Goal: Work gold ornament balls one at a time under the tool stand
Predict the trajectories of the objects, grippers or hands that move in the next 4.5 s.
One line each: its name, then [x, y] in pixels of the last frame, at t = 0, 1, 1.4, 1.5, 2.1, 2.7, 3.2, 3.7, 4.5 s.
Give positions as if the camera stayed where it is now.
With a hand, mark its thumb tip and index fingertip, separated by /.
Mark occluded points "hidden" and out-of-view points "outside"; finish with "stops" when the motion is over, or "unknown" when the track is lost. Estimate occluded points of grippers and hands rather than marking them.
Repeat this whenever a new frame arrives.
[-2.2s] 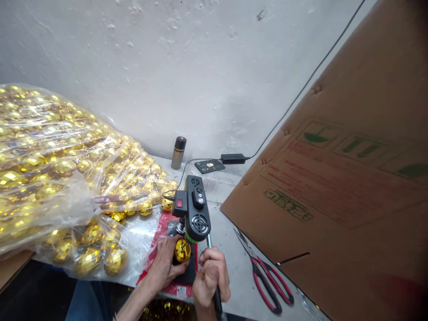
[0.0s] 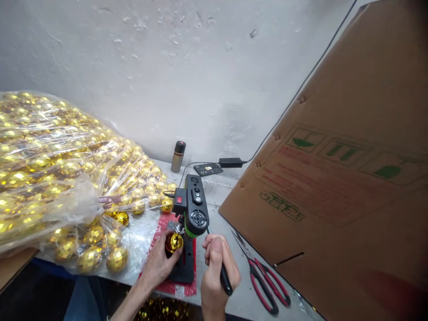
gold ornament ball: [175, 243] [174, 244] [180, 248] [180, 250] [181, 252] [181, 252] [181, 252] [181, 252] [165, 300]
black-handled drill press lever: [223, 272] [224, 269] [222, 273] [222, 274] [213, 284] [212, 284] [212, 285] [205, 283] [217, 277]
left hand: [178, 246]/[174, 233] [175, 250]/[176, 233] [181, 256]/[181, 238] [183, 257]/[182, 239] [183, 260]/[182, 242] [182, 261]/[181, 243] [183, 260]/[181, 242] [182, 261]/[182, 242] [137, 229]/[139, 218]
right hand: [216, 239]/[201, 252] [217, 237]/[204, 255] [215, 238]/[202, 254] [215, 240]/[201, 255] [208, 259]/[195, 267] [210, 260]/[198, 272] [209, 261]/[195, 269] [204, 265]/[190, 272] [212, 246]/[200, 261]

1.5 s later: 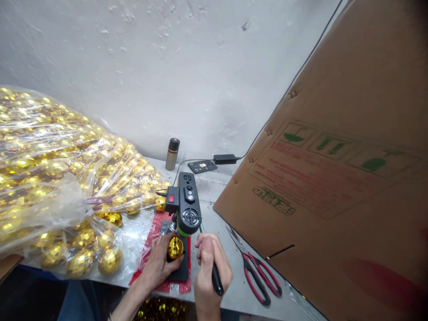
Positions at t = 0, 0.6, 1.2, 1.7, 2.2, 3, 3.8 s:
gold ornament ball: [175, 248] [177, 250] [176, 250] [176, 250] [177, 249] [160, 298] hidden
gold ornament ball: [114, 218] [114, 218] [114, 218] [114, 218] [114, 218] [111, 218] [163, 238]
black-handled drill press lever: [214, 272] [207, 282] [206, 281] [205, 282] [199, 280] [210, 274] [214, 269]
left hand: [178, 254]/[177, 236] [179, 258]/[178, 240] [178, 258]/[177, 241] [178, 257]/[176, 239] [178, 258]/[177, 240] [131, 229]/[133, 218] [170, 235]/[168, 229]
right hand: [207, 238]/[194, 254] [202, 256]/[189, 265] [204, 258]/[191, 270] [202, 258]/[189, 267] [197, 263]/[185, 269] [205, 244]/[194, 259] [209, 238]/[195, 252]

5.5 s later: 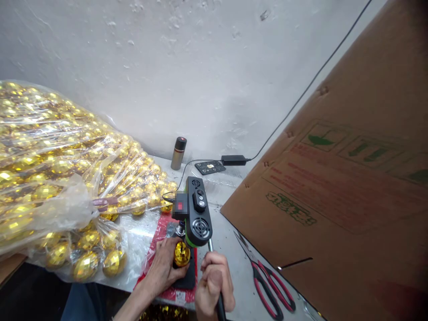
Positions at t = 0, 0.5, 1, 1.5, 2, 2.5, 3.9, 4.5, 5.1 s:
gold ornament ball: [182, 254] [181, 254] [181, 254] [181, 254] [180, 256] [179, 318] hidden hidden hidden
gold ornament ball: hidden hidden hidden hidden hidden hidden [154, 232] [158, 227] [169, 244]
clear plastic bag of gold balls: [62, 169] [62, 169] [62, 169] [62, 169] [62, 169] [62, 169] [2, 180] [47, 174] [47, 174]
black-handled drill press lever: [218, 297] [216, 296] [215, 296] [208, 294] [225, 290] [223, 289] [228, 273] [228, 273] [224, 277]
left hand: [181, 264]/[182, 247] [181, 264]/[181, 247] [180, 264]/[182, 245] [181, 263]/[182, 244] [181, 262]/[182, 241] outside/[179, 269] unknown
right hand: [214, 267]/[200, 282] [215, 270]/[198, 280] [214, 270]/[197, 277] [208, 272]/[193, 282] [217, 255]/[201, 262] [216, 259]/[206, 259] [97, 228]/[93, 214] [179, 283]/[172, 274] [215, 267]/[214, 251]

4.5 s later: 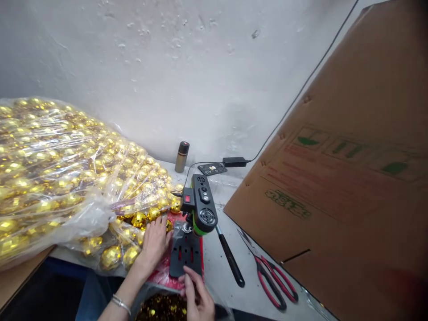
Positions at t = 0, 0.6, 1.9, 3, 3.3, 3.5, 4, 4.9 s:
gold ornament ball: [166, 226] [177, 242] [188, 249] [189, 249] [190, 250] [190, 248] [184, 282] hidden
gold ornament ball: [151, 235] [151, 235] [151, 235] [151, 235] [151, 235] [151, 235] [151, 235] [179, 241]
black-handled drill press lever: [231, 261] [230, 261] [222, 280] [223, 280] [215, 280] [211, 277] [232, 267] [230, 269]
left hand: [166, 229]/[168, 217] [179, 240]/[175, 231] [191, 257]/[188, 239] [190, 257]/[189, 238] [191, 256]/[189, 238] [190, 256]/[188, 238] [183, 278]/[177, 248] [179, 240]/[178, 229]
right hand: [189, 275]/[181, 269] [221, 252]/[220, 239] [218, 262]/[205, 268] [220, 264]/[206, 269] [216, 266]/[203, 270] [212, 268]/[199, 270] [226, 240]/[216, 259] [225, 247]/[213, 264]

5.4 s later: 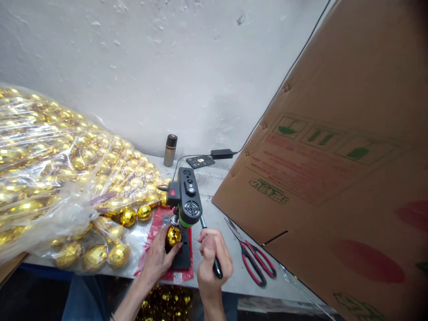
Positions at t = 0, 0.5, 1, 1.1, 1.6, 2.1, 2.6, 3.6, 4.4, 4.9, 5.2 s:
gold ornament ball: [174, 235] [177, 240] [179, 240] [178, 240] [178, 241] [178, 241] [179, 240] [176, 256] hidden hidden hidden
gold ornament ball: [144, 213] [144, 213] [144, 213] [144, 213] [144, 213] [144, 213] [144, 213] [144, 213] [162, 223] [172, 234] [176, 238]
black-handled drill press lever: [214, 258] [216, 256] [209, 266] [209, 265] [209, 267] [208, 267] [208, 266] [217, 246] [211, 255] stops
left hand: [176, 241]/[172, 225] [179, 247]/[177, 229] [181, 248]/[177, 230] [181, 248]/[177, 230] [180, 249]/[177, 230] [180, 248]/[176, 230] [181, 248]/[177, 230] [177, 260]/[172, 236] [163, 217]/[164, 215] [177, 236]/[170, 225] [176, 243]/[175, 227]
right hand: [208, 237]/[197, 251] [211, 234]/[196, 243] [206, 248]/[195, 260] [205, 249]/[195, 259] [204, 252]/[192, 259] [205, 251]/[192, 258] [206, 251]/[193, 258] [212, 224]/[201, 241] [207, 236]/[195, 249] stops

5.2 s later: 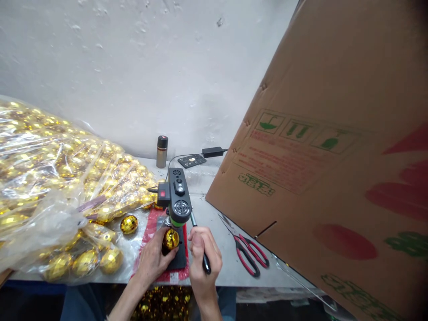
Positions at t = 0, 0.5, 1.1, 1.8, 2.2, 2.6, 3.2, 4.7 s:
gold ornament ball: [171, 239] [173, 241] [173, 242] [174, 242] [175, 242] [170, 263] hidden hidden
gold ornament ball: [129, 225] [129, 225] [129, 225] [129, 225] [129, 225] [129, 225] [151, 224] [172, 239]
black-handled drill press lever: [203, 254] [202, 262] [203, 267] [203, 267] [193, 261] [209, 253] [206, 254] [202, 264]
left hand: [173, 244]/[170, 228] [173, 249]/[171, 231] [175, 250]/[172, 232] [175, 250]/[173, 232] [175, 249]/[173, 232] [171, 267]/[163, 239] [156, 225]/[154, 216] [175, 245]/[170, 233]
right hand: [198, 235]/[188, 246] [197, 248]/[187, 257] [196, 252]/[186, 259] [197, 253]/[186, 262] [191, 256]/[182, 262] [202, 230]/[192, 246] [199, 234]/[189, 247] [196, 247]/[186, 256]

